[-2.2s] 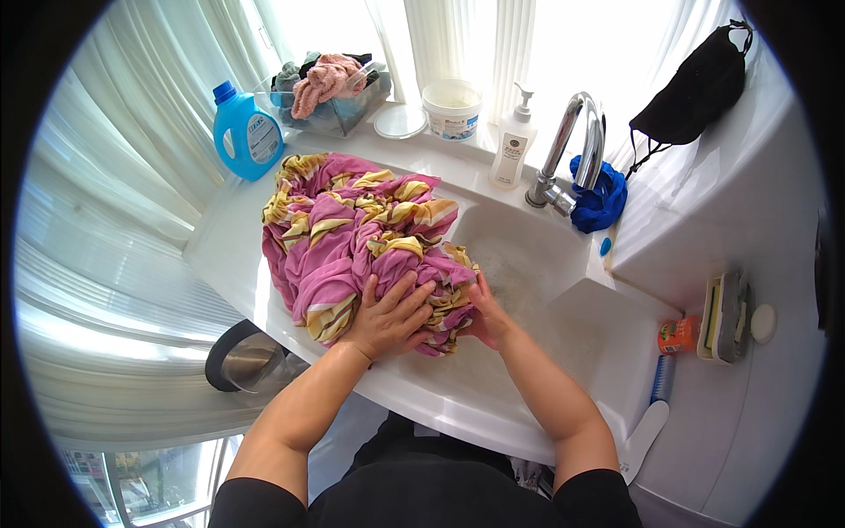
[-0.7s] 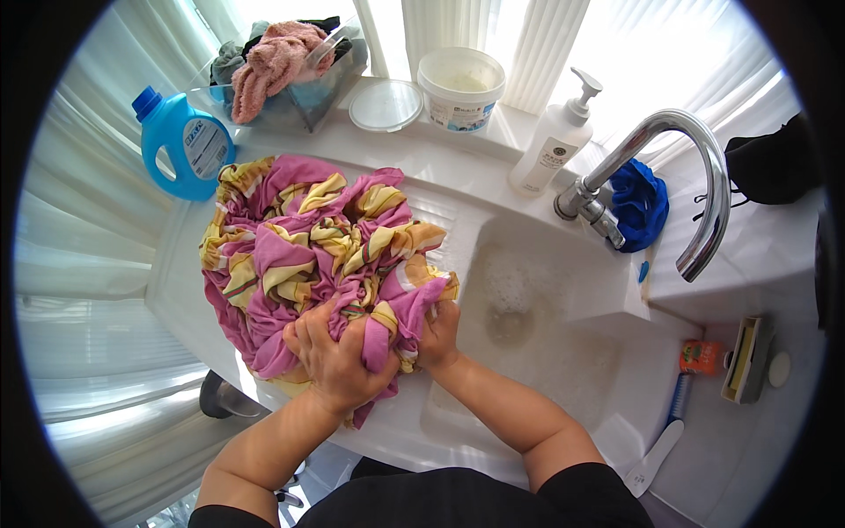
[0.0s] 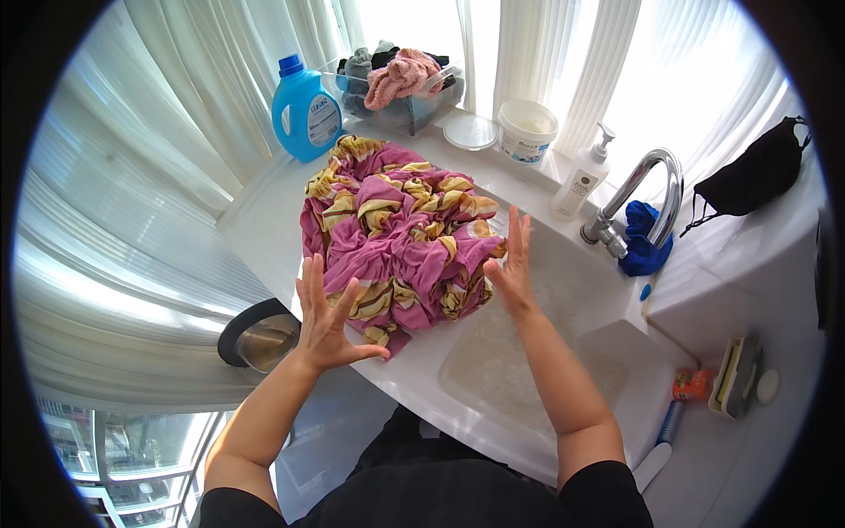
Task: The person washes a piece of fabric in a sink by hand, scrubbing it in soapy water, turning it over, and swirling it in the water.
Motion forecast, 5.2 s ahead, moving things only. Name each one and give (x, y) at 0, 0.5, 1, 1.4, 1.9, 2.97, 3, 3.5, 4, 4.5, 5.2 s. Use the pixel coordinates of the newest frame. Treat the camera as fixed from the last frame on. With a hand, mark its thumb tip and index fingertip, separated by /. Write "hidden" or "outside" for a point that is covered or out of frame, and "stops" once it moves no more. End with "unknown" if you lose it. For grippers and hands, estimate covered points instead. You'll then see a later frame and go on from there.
left hand: (387, 354)/(359, 278) (405, 315)/(384, 296) (419, 340)/(412, 327) (427, 348)/(426, 334) (431, 348)/(429, 337) (429, 348)/(428, 342) (429, 349)/(428, 342) (533, 364)/(529, 354) (487, 353)/(484, 344) (507, 340)/(500, 325) (408, 305)/(407, 306)
right hand: (479, 263)/(515, 208) (447, 300)/(455, 285) (519, 368)/(518, 366) (455, 331)/(461, 319) (436, 306)/(440, 306) (485, 369)/(485, 351) (491, 358)/(489, 343) (588, 319)/(519, 314) (582, 359)/(582, 365) (559, 349)/(573, 336) (421, 298)/(419, 285)

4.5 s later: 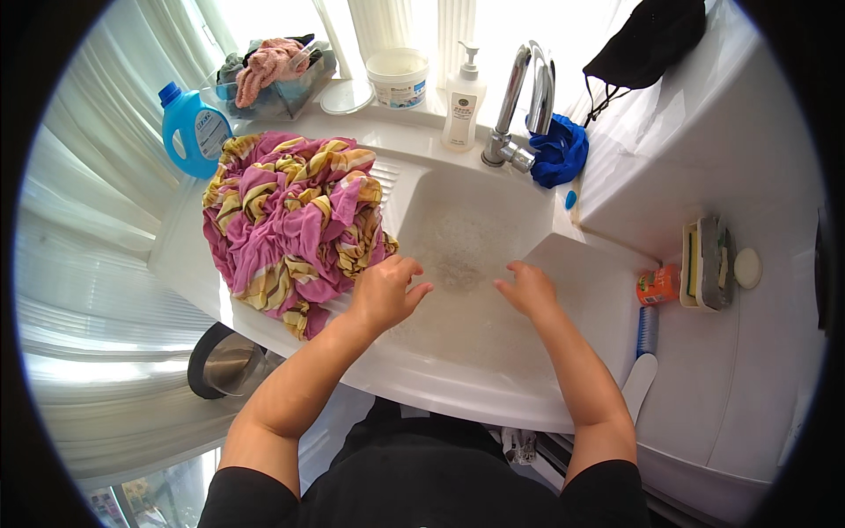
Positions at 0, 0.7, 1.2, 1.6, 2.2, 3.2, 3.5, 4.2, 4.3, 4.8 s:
pink and yellow striped fabric: (296, 224) (296, 224) (296, 224) (296, 224) (296, 224) (296, 224) (303, 221) (289, 218) (253, 216) (242, 207)
left hand: (427, 287)/(414, 273) (316, 278)/(316, 280) (315, 283)/(312, 286) (314, 285)/(312, 286) (310, 283)/(309, 285) (217, 217)/(199, 213) (235, 178)/(236, 173) (241, 181)/(237, 178) (231, 185)/(219, 180) (273, 236)/(264, 203)
right hand: (498, 284)/(511, 268) (319, 267)/(312, 253) (330, 269)/(329, 266) (418, 285)/(416, 284) (480, 312)/(484, 300) (361, 267)/(431, 210) (340, 288)/(400, 227) (282, 177)/(288, 173) (283, 173)/(290, 173) (490, 205)/(491, 209)

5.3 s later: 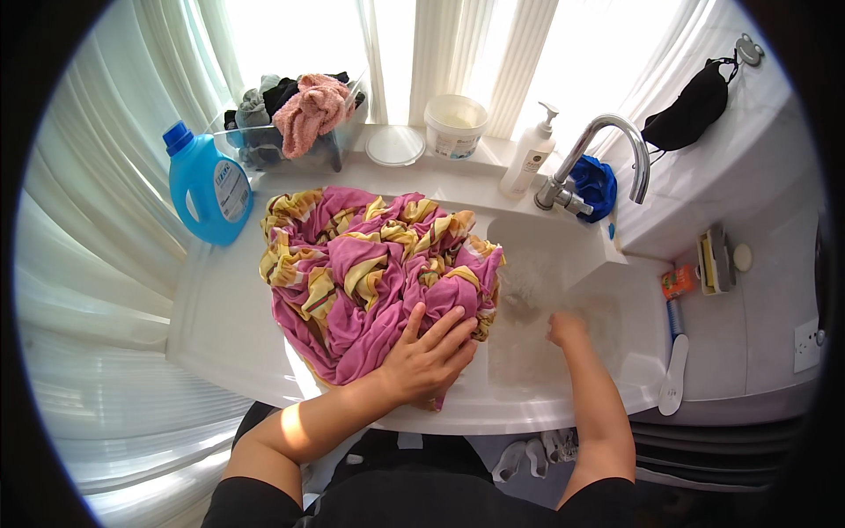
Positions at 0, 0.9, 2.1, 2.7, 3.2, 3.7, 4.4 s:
pink and yellow striped fabric: (376, 284) (383, 285) (405, 285) (395, 288) (401, 290) (397, 290) (393, 286)
left hand: (461, 362)/(470, 344) (420, 343)/(416, 302) (471, 334)/(471, 294) (436, 241)/(439, 226) (427, 234)/(430, 222) (395, 209)/(400, 205) (446, 313)/(402, 236)
right hand: (550, 328)/(553, 323) (488, 269)/(483, 257) (559, 330)/(558, 325) (487, 225)/(482, 228) (551, 223)/(548, 231) (554, 354)/(549, 342) (432, 273)/(425, 259)

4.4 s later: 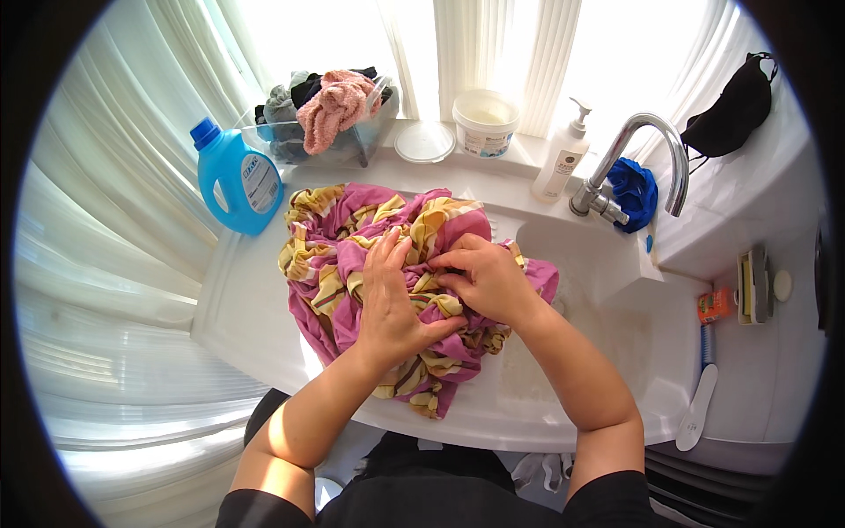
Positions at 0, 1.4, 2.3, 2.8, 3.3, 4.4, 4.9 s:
left hand: (455, 319)/(409, 238) (387, 240)/(374, 206) (288, 253)/(291, 250) (298, 290)/(268, 260) (351, 342)/(325, 314) (314, 320)/(290, 297) (315, 226)/(326, 227)
right hand: (443, 276)/(437, 262) (444, 237)/(450, 217) (508, 357)/(536, 277) (441, 345)/(478, 304) (545, 331)/(550, 331) (639, 327)/(652, 325) (450, 227)/(504, 187)

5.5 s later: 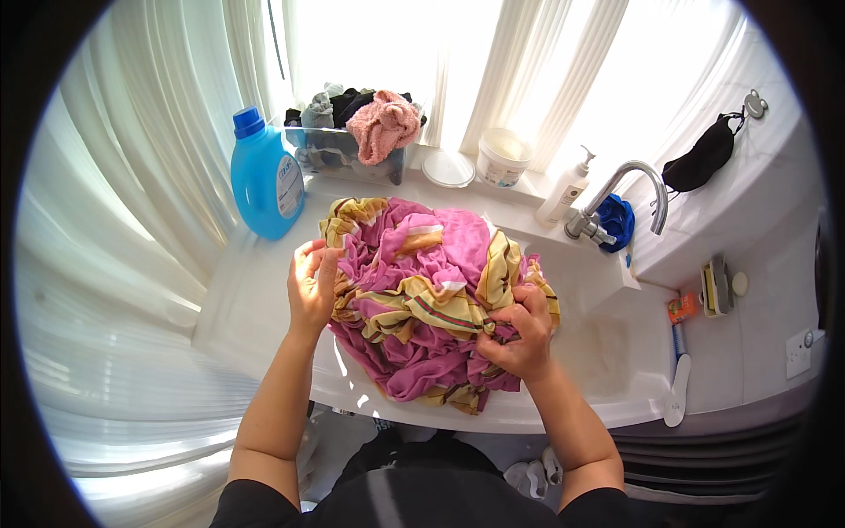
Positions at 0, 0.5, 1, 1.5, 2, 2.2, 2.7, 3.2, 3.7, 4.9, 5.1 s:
pink and yellow striped fabric: (433, 298) (438, 289) (443, 301) (435, 303) (434, 301) (438, 300) (438, 300) (438, 300) (438, 300) (447, 300) (457, 298)
left hand: (336, 251)/(337, 251) (427, 279)/(429, 251) (457, 319)/(438, 296) (474, 340)/(456, 311) (479, 338)/(472, 299) (491, 341)/(477, 283) (487, 329)/(469, 277) (487, 332)/(479, 284) (491, 334)/(477, 287) (357, 275)/(334, 237) (385, 299)/(368, 266)
right hand: (486, 329)/(496, 316) (514, 304)/(529, 272) (540, 254)/(537, 241) (502, 316)/(508, 294) (492, 310)/(500, 296) (575, 260)/(574, 263) (581, 272)/(581, 272) (569, 356)/(579, 341) (581, 324)/(589, 317) (607, 284)/(594, 270) (605, 270)/(588, 253)

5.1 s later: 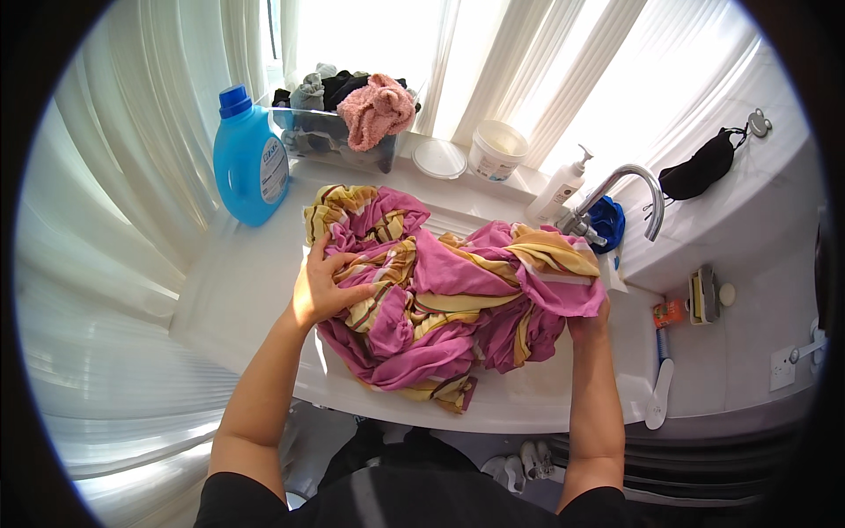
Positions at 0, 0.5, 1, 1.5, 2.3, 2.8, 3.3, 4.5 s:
pink and yellow striped fabric: (442, 293) (392, 289) (388, 295) (455, 286) (401, 299) (394, 300) (386, 302) (386, 302)
left hand: (369, 292)/(352, 256) (226, 290)/(234, 287) (272, 305)/(258, 292) (292, 297)/(291, 280) (406, 356)/(398, 315) (395, 349)/(390, 331) stops
right hand: (595, 272)/(578, 253) (552, 213)/(533, 199) (499, 290)/(517, 258) (639, 273)/(610, 234) (530, 297)/(511, 290) (520, 292)/(517, 286) (523, 338)/(527, 330) (558, 321)/(569, 309)

